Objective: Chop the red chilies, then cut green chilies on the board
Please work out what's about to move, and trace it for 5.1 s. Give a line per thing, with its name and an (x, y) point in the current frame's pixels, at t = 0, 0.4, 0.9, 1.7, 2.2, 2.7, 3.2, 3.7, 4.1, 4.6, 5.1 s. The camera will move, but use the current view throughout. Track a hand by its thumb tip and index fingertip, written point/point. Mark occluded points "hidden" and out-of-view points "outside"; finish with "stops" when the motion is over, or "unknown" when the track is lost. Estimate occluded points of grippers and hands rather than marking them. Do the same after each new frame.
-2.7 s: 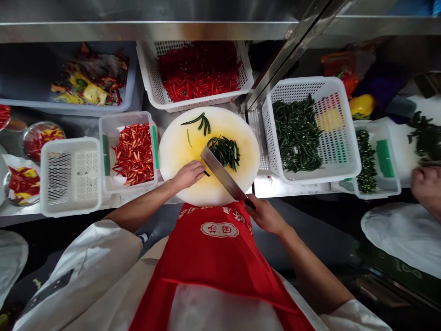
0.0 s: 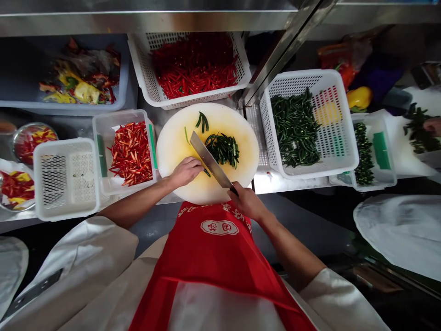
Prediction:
steel cleaver with black handle: (214, 165) (214, 168) (209, 163) (228, 180) (235, 163) (236, 157) (240, 156) (249, 150) (244, 156) (250, 152) (253, 151)
green chili: (205, 170) (200, 160) (199, 163) hidden hidden hidden hidden hidden hidden hidden hidden
green chili: (199, 120) (199, 120) (199, 120) (208, 111) (204, 112) (214, 149) (221, 147) hidden hidden hidden hidden
green chili: (203, 125) (203, 125) (203, 125) (203, 125) (203, 125) (203, 125) (203, 125) (203, 125) (208, 124) (217, 160) (219, 161)
left hand: (201, 171)/(204, 171) (199, 167)/(202, 169) (197, 167)/(200, 168) (209, 114)/(207, 114) (203, 118)/(207, 116) (213, 156)/(218, 152) (218, 150)/(219, 151) (220, 122)/(224, 122) (221, 116)/(225, 114) (227, 151)/(229, 152) (230, 149)/(232, 150)
right hand: (228, 192)/(229, 192) (233, 192)/(233, 193) (231, 186)/(232, 187) (252, 198)/(245, 195) (256, 187)/(251, 187) (255, 181)/(250, 181) (264, 179)/(259, 180) (266, 175)/(265, 178) (266, 177)/(262, 179) (274, 172)/(269, 175) (275, 172)/(273, 175)

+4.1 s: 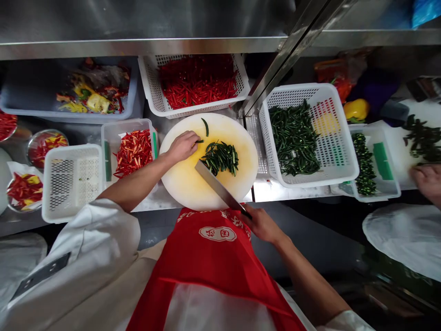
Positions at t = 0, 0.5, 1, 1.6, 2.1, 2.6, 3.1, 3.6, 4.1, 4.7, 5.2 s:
steel cleaver with black handle: (220, 188) (225, 185) (228, 184) (220, 174) (230, 187) (231, 182) (223, 175) (272, 177) (258, 174) (218, 157) (190, 140)
pile of sliced green chilies: (220, 157) (220, 157) (220, 157) (220, 157) (220, 157) (220, 157) (220, 157) (220, 157) (237, 159) (195, 133) (163, 158)
green chili: (198, 142) (207, 177) (209, 177) hidden hidden hidden hidden hidden hidden hidden hidden
green chili: (206, 126) (206, 126) (206, 126) (206, 126) (212, 125) (213, 177) (214, 177) hidden hidden hidden hidden
left hand: (197, 146)/(202, 143) (204, 180)/(207, 181) (207, 179)/(211, 179) (209, 179)/(211, 180) (210, 125)/(212, 124) (212, 177)/(213, 178) (215, 177)/(215, 178) (217, 172)/(216, 172) (253, 161)/(247, 147) (200, 125)/(192, 113) (152, 147)/(152, 147)
right hand: (240, 214)/(237, 214) (247, 211)/(244, 211) (248, 210)/(248, 211) (237, 199)/(238, 201) (251, 211)/(250, 213) (251, 209)/(249, 210) (242, 202)/(243, 203) (277, 200)/(278, 203) (261, 199)/(263, 196) (226, 179)/(228, 173) (207, 169)/(208, 166)

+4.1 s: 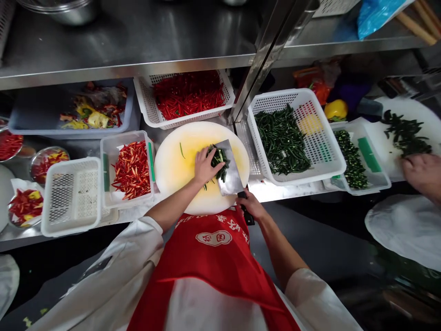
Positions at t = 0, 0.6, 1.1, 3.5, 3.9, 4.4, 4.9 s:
steel cleaver with black handle: (230, 175) (179, 166) (151, 154) (253, 146) (255, 143) (256, 137) (261, 134)
pile of sliced green chilies: (218, 162) (163, 145) (264, 65) stops
left hand: (223, 163)/(216, 150) (156, 138)/(147, 129) (124, 166)/(126, 166) (218, 94)/(211, 90) (277, 101)/(272, 93) (275, 121)/(279, 104) (277, 119)/(282, 109)
right hand: (235, 200)/(239, 196) (190, 186)/(191, 180) (172, 179)/(173, 176) (267, 171)/(265, 170) (272, 167)/(268, 164) (273, 153)/(269, 153) (275, 146)/(276, 145)

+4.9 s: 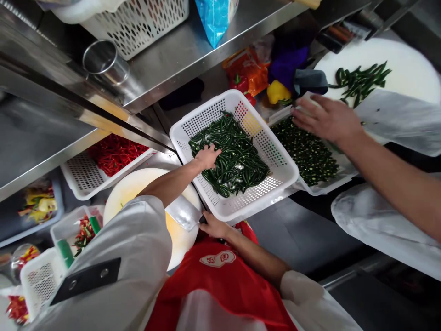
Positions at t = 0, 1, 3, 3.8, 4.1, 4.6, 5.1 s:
steel cleaver with black handle: (184, 212) (185, 198) (200, 214) (207, 218) (196, 223) (168, 232) (152, 247)
handful of whole green chilies: (210, 152) (191, 160) outside stops
left hand: (214, 168)/(220, 151) (197, 169)/(199, 151) unknown
right hand: (201, 225)/(204, 222) (203, 220)/(204, 217) (171, 227)/(174, 227) (186, 219)/(190, 218) (180, 227)/(186, 224) (158, 242)/(167, 239) (149, 268)/(155, 264)

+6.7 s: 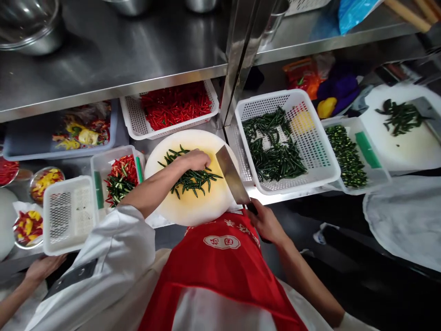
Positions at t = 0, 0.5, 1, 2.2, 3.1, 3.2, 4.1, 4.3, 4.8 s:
steel cleaver with black handle: (234, 178) (228, 165) (225, 166) (209, 176) (202, 192) (202, 192) (197, 195) (189, 187) (190, 193)
left hand: (204, 165)/(208, 167) (206, 161)/(208, 163) (205, 162)/(207, 164) (196, 174)/(198, 174) (172, 172)/(172, 171) (172, 173)/(171, 174) (181, 183)/(183, 185) (180, 184)/(182, 185) (174, 188)/(176, 189)
right hand: (247, 211)/(244, 205) (246, 188)/(245, 186) (245, 185)/(247, 186) (226, 199)/(228, 200) (218, 217)/(222, 220) (218, 220)/(222, 222) (213, 223)/(216, 222) (205, 214)/(207, 214) (205, 221)/(209, 223)

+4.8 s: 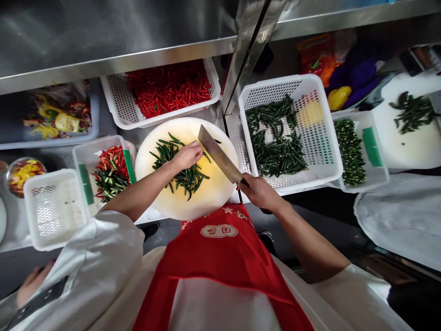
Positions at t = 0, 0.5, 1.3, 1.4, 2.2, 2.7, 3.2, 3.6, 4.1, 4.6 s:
steel cleaver with black handle: (222, 157) (213, 157) (210, 159) (204, 155) (209, 169) (209, 175) (194, 165) (198, 180) (191, 181) (191, 183)
left hand: (200, 154)/(201, 156) (200, 154)/(202, 156) (198, 158)/(199, 160) (197, 159)/(199, 161) (188, 158)/(192, 159) (189, 165)/(190, 169) (178, 164)/(181, 165) (166, 168)/(170, 168) (174, 171)/(177, 171) (173, 173)/(177, 173)
right hand: (239, 184)/(242, 186) (231, 184)/(233, 184) (227, 183)/(230, 184) (222, 179)/(224, 180) (225, 195)/(229, 197) (227, 200)/(230, 203) (211, 192)/(215, 193) (217, 206)/(221, 209) (210, 208)/(214, 211) (205, 208)/(209, 211)

